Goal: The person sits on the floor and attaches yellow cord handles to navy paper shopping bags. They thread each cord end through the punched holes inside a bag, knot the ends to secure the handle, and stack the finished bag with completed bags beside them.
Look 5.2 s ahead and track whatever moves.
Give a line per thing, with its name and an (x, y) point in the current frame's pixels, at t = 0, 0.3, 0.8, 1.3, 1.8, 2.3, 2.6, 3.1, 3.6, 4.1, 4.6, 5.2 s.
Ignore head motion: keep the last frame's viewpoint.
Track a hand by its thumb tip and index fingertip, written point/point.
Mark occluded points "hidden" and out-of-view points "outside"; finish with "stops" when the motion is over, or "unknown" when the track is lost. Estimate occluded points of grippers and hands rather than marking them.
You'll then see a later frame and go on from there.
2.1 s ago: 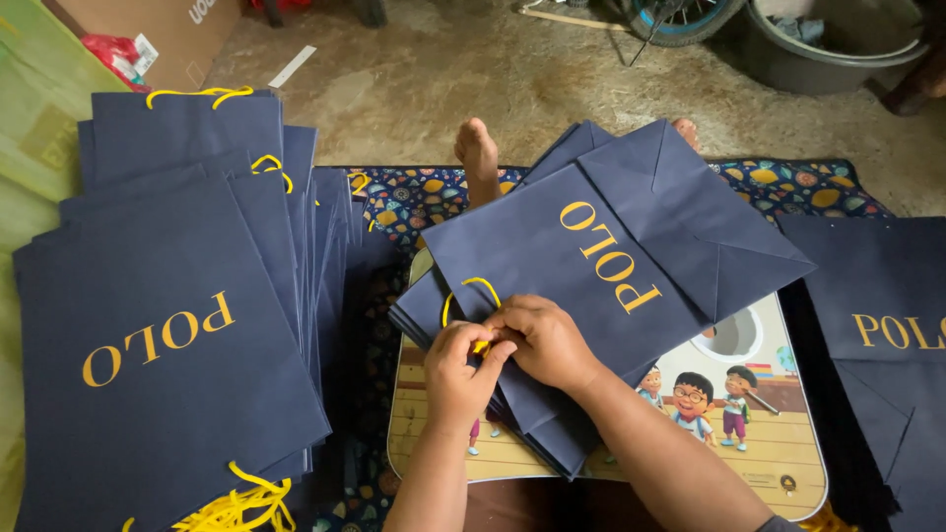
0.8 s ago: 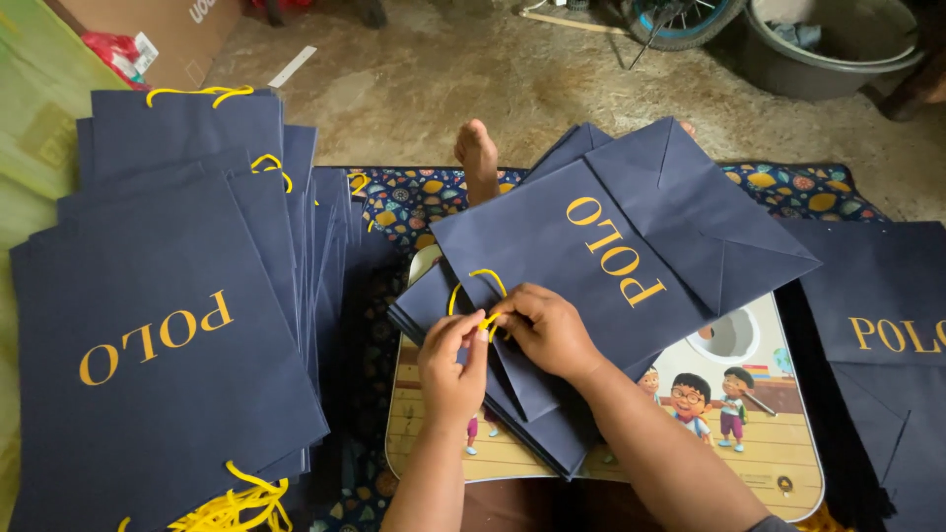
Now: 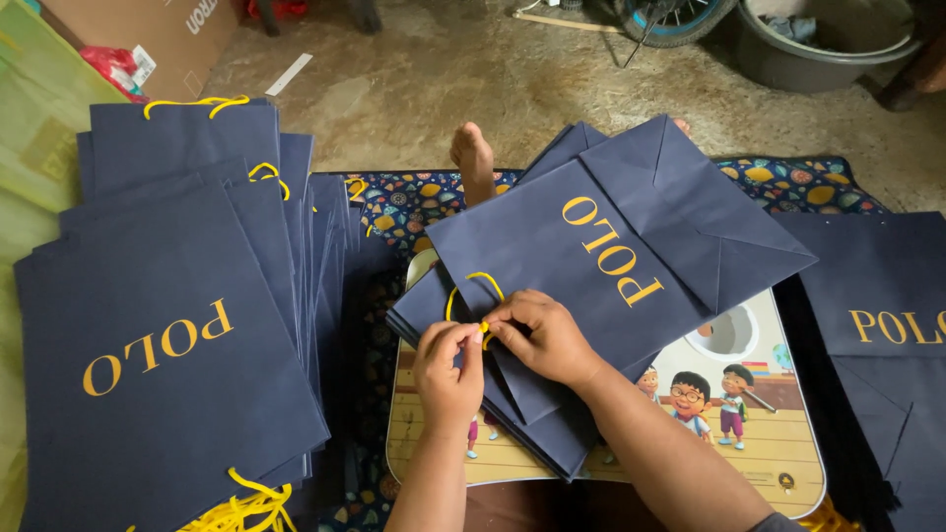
left hand: (477, 329)/(479, 328) (477, 331)/(482, 335) (480, 337)/(487, 341) (483, 341)/(486, 343) (479, 337)/(481, 340) (473, 336)/(478, 339) (473, 335)/(471, 328) (487, 336)/(479, 339) (486, 335)/(477, 331) (486, 333)/(483, 332) (488, 337)/(487, 344) (490, 338)/(491, 350)
right hand: (493, 328)/(490, 328) (484, 342)/(487, 334) (487, 348)/(502, 348) (488, 349)/(495, 345) (484, 335)/(484, 338) (487, 332)/(480, 335) (489, 330)/(480, 326) (482, 337)/(481, 334) (484, 335)/(485, 334) (487, 339)/(474, 320) (492, 349)/(490, 341) (495, 345)/(491, 347)

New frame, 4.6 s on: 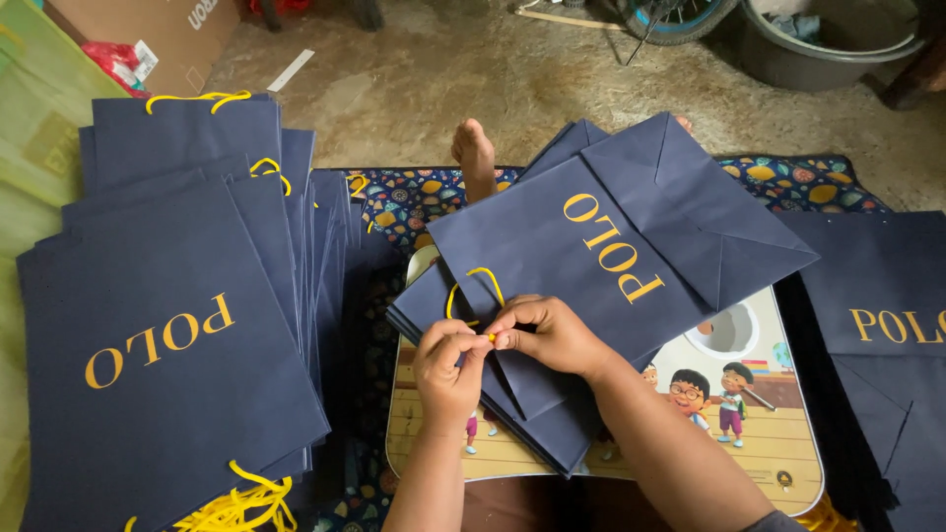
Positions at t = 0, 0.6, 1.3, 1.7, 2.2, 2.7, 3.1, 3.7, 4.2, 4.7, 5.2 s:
navy POLO paper bag: (618, 254) (613, 253) (613, 255) (611, 256) (610, 255) (613, 255) (612, 253) (614, 249) (606, 247) (592, 251) (594, 251)
left hand: (489, 333)/(488, 341) (492, 334)/(493, 346) (506, 335)/(489, 331) (504, 335)/(485, 342) (492, 333)/(485, 351) (452, 332)/(453, 321) (443, 316)/(435, 318) (458, 324)/(444, 311) (476, 335)/(472, 320) (469, 334)/(452, 315) (469, 328)/(436, 291)
right hand: (494, 346)/(492, 337) (497, 341)/(492, 343) (488, 334)/(482, 340) (489, 327)/(486, 336) (484, 326)/(488, 337) (494, 322)/(486, 319) (506, 297)/(490, 290) (485, 340)/(485, 322) (490, 334)/(489, 332) (486, 326)/(482, 324) (483, 316)/(479, 310)

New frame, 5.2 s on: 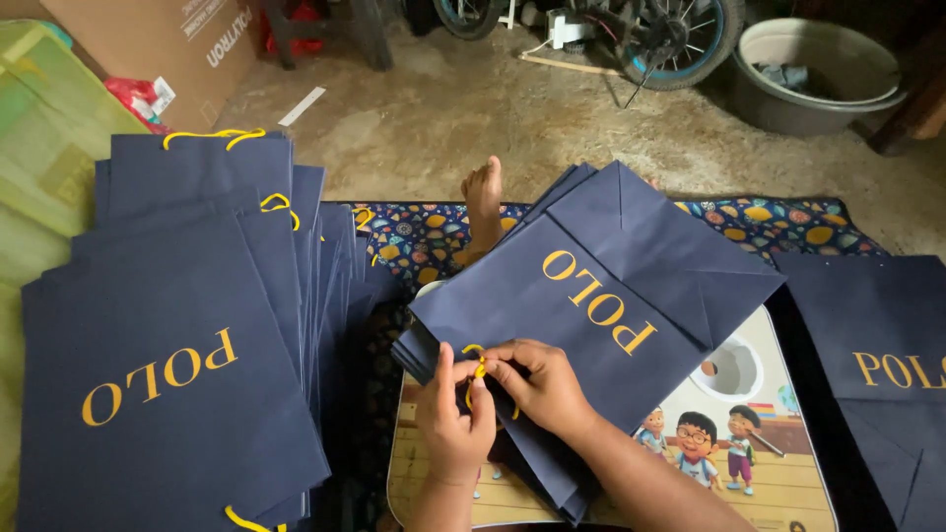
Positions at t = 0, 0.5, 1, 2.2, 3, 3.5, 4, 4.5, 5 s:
yellow cord handle: (479, 371) (479, 367) (482, 368) (487, 368) (486, 376) (471, 384) (471, 382) (468, 394) (468, 397)
left hand: (476, 380)/(443, 344) (479, 373)/(438, 342) (470, 374)/(451, 345) (487, 370)/(477, 367) (484, 376)/(476, 379) (456, 391)/(449, 387) (455, 389)/(451, 381) (478, 390)/(472, 385) (474, 407)/(470, 406)
right hand: (490, 367)/(485, 360) (491, 365)/(480, 357) (494, 368)/(487, 366) (494, 363)/(486, 365) (481, 379)/(480, 374) (484, 380)/(483, 377) (486, 378)/(485, 375) (482, 383)/(476, 378) (477, 384)/(473, 386)

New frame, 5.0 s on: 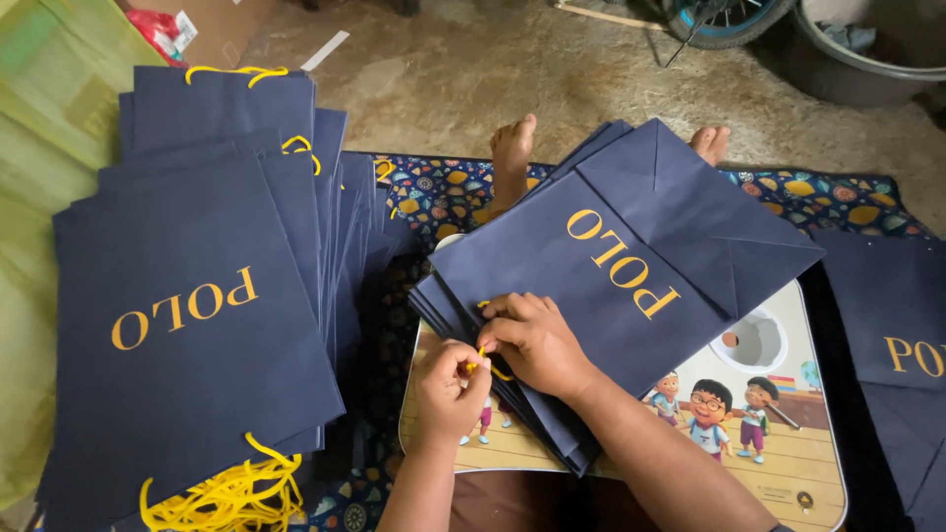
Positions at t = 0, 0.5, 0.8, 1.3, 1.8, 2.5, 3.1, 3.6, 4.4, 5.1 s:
left hand: (485, 365)/(482, 363) (483, 358)/(470, 349) (484, 357)/(479, 354) (487, 356)/(485, 356) (497, 365)/(477, 337) (493, 358)/(482, 366) (486, 357)/(481, 338) (489, 360)/(474, 335) (486, 355)/(479, 348) (481, 353)/(481, 360)
right hand: (490, 343)/(486, 344) (495, 338)/(492, 336) (488, 355)/(478, 341) (489, 368)/(493, 355) (492, 354)/(487, 349) (498, 339)/(493, 339) (497, 336)/(494, 333) (494, 350)/(494, 342) (492, 355)/(487, 345) (486, 343)/(491, 344)

